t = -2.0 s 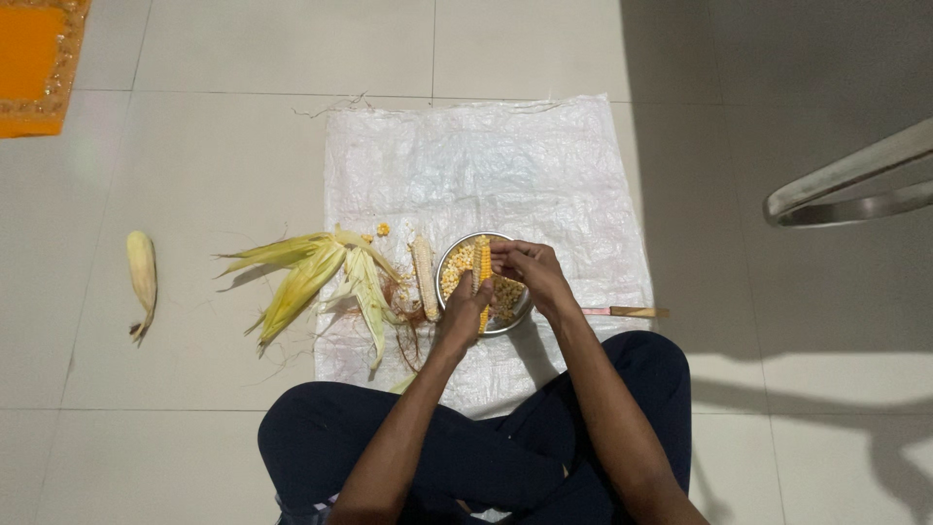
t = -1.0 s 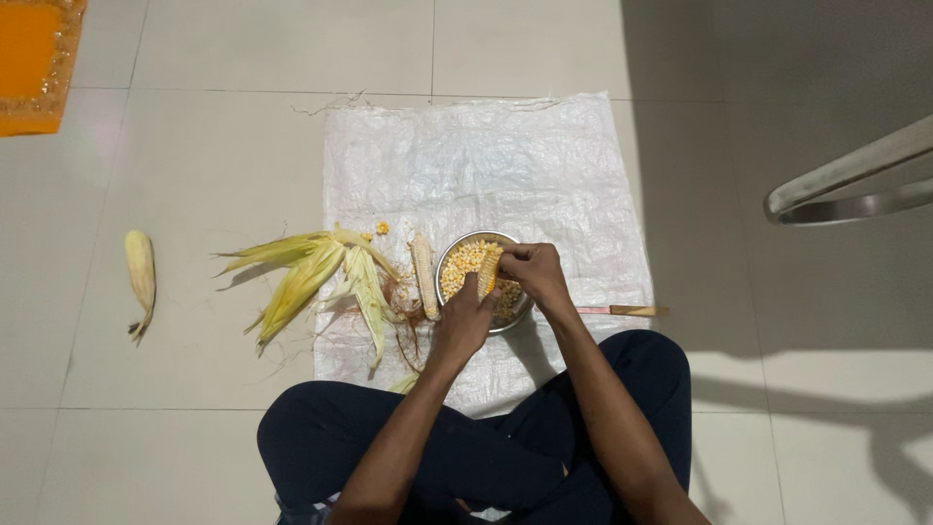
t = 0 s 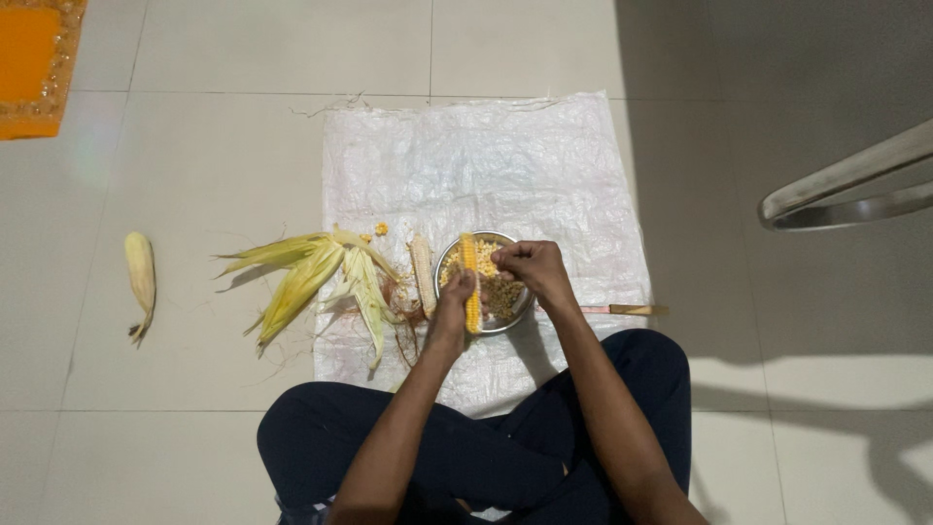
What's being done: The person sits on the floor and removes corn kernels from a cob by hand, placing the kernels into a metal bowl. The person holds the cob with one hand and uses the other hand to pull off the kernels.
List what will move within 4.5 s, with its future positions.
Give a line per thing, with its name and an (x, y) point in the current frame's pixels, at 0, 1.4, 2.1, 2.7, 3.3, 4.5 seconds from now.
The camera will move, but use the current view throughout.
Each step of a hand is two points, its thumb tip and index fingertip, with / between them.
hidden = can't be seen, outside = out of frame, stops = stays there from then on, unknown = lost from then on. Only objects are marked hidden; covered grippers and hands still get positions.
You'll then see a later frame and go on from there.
left hand: (466, 275)/(475, 271) (482, 277)/(490, 278) (501, 292)/(486, 284) (488, 283)/(497, 279) (482, 280)/(482, 268) (497, 283)/(485, 269)

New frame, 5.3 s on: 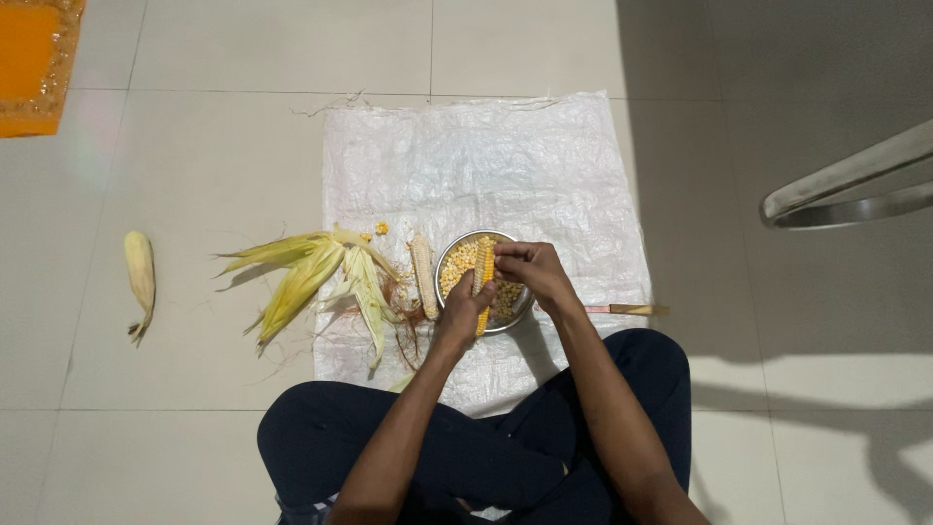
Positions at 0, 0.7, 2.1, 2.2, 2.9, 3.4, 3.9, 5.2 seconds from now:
left hand: (491, 282)/(495, 278) (490, 279)/(491, 274) (494, 282)/(503, 277) (486, 282)/(494, 273) (475, 279)/(467, 273) (478, 276)/(492, 278) (496, 284)/(488, 269) (485, 290)/(476, 267)

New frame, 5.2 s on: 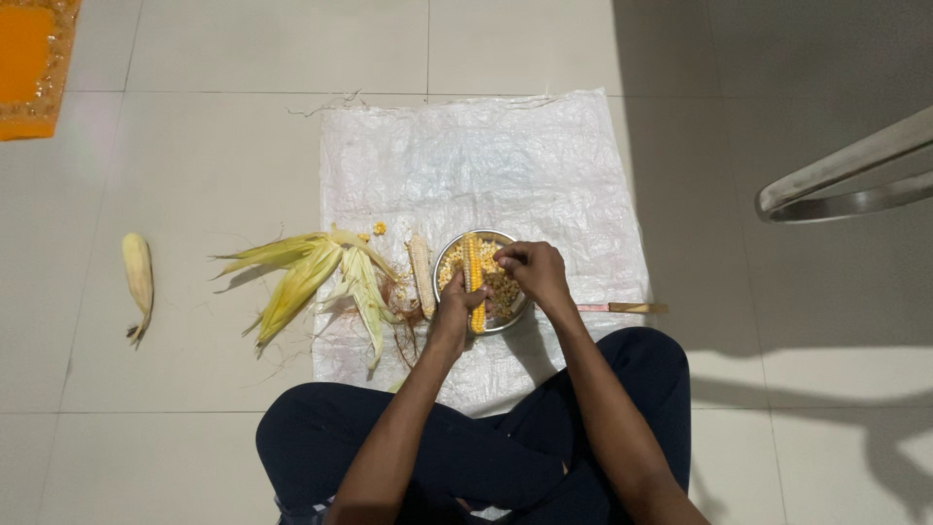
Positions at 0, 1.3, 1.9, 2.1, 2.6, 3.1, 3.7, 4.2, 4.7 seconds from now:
partly shelled yellow corn cob: (474, 283) (454, 268) (446, 282) (448, 286) (461, 290) (471, 292) (478, 294) (487, 289) (489, 290)
left hand: (483, 290)/(475, 267) (452, 271)/(467, 253) (450, 277)/(462, 259) (452, 284)/(465, 263) (464, 294)/(477, 275) (473, 296)/(486, 281) (479, 297)/(489, 281) (498, 299)/(481, 274) (508, 308)/(485, 274)
right hand: (501, 260)/(498, 257) (481, 323)/(488, 336) (540, 473)/(530, 466) (559, 489)/(551, 482) (571, 499)/(565, 495) (545, 463)/(543, 464) (532, 283)/(526, 277) (498, 273)/(500, 261) (501, 276)/(495, 269)

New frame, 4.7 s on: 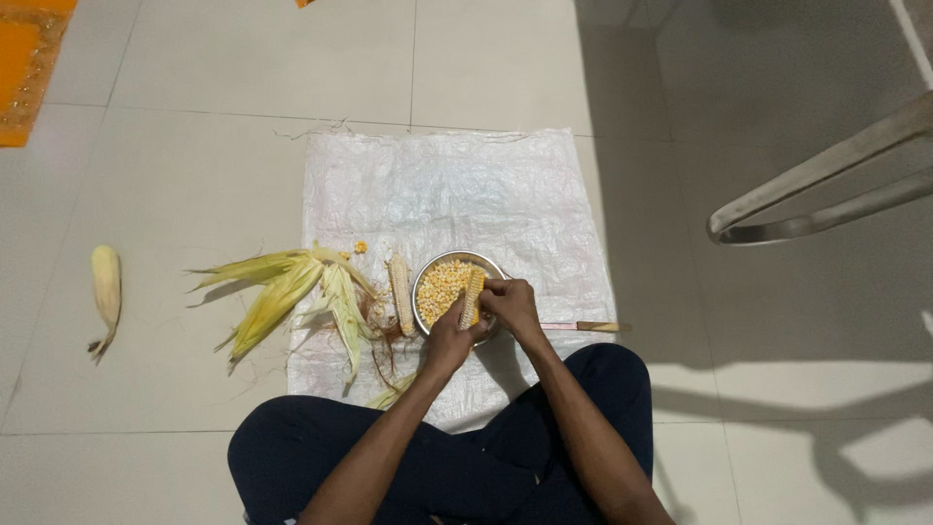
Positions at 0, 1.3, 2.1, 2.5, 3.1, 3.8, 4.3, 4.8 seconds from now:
partly shelled yellow corn cob: (469, 306) (457, 310) (453, 313) (454, 313) (456, 316) (450, 310) (434, 303) (446, 308)
left hand: (487, 323)/(466, 291) (461, 299)/(471, 297) (465, 301)/(470, 305) (471, 308)/(469, 308) (460, 305)/(467, 309) (444, 297)/(462, 295) (427, 286)/(447, 287) (450, 299)/(456, 297)
right hand: (482, 293)/(476, 286) (478, 299)/(480, 297) (475, 296)/(469, 291) (475, 314)/(465, 295) (473, 304)/(468, 297) (475, 300)/(471, 294) stops

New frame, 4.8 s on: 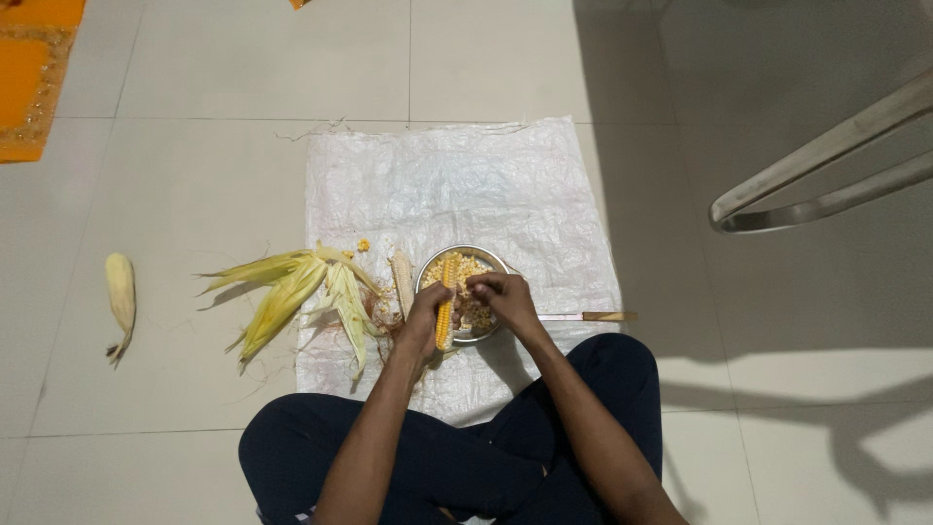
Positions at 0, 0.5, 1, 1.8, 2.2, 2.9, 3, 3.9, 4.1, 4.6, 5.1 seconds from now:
left hand: (450, 292)/(456, 290) (462, 294)/(470, 292) (443, 285)/(465, 286) (425, 281)/(444, 275) (442, 291)/(462, 285) (462, 298)/(466, 295) (465, 298)/(468, 295) (455, 290)/(468, 287) (453, 290)/(465, 286) (459, 292)/(465, 288) (464, 298)/(469, 294)

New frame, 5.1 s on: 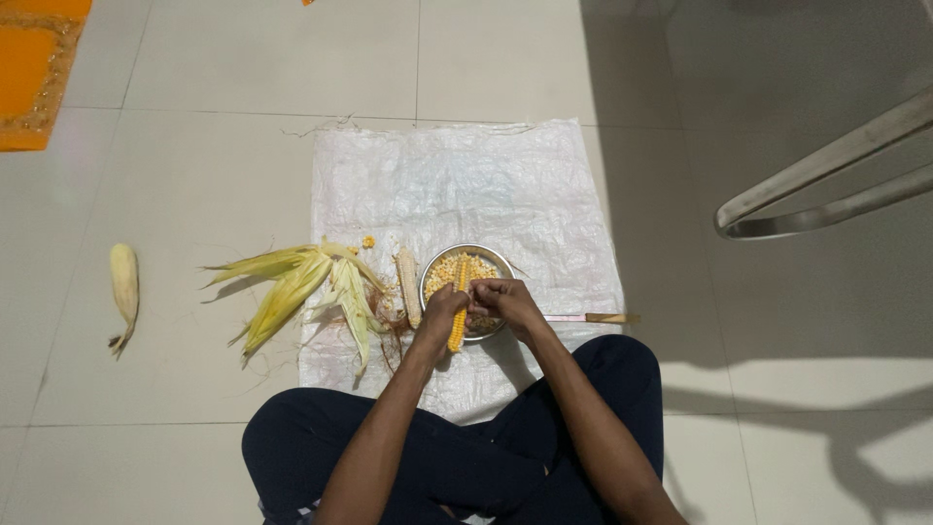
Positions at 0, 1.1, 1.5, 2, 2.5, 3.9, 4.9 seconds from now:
left hand: (467, 297)/(471, 294) (458, 284)/(471, 279) (458, 288)/(472, 277) (464, 287)/(473, 283) (466, 294)/(478, 293) (487, 313)/(485, 310) (475, 311)/(475, 306)
right hand: (480, 287)/(471, 287) (488, 280)/(484, 284) (486, 292)/(472, 287) (480, 289)/(471, 284) (484, 295)/(476, 294) (484, 299)/(477, 308) (480, 306)/(473, 309)

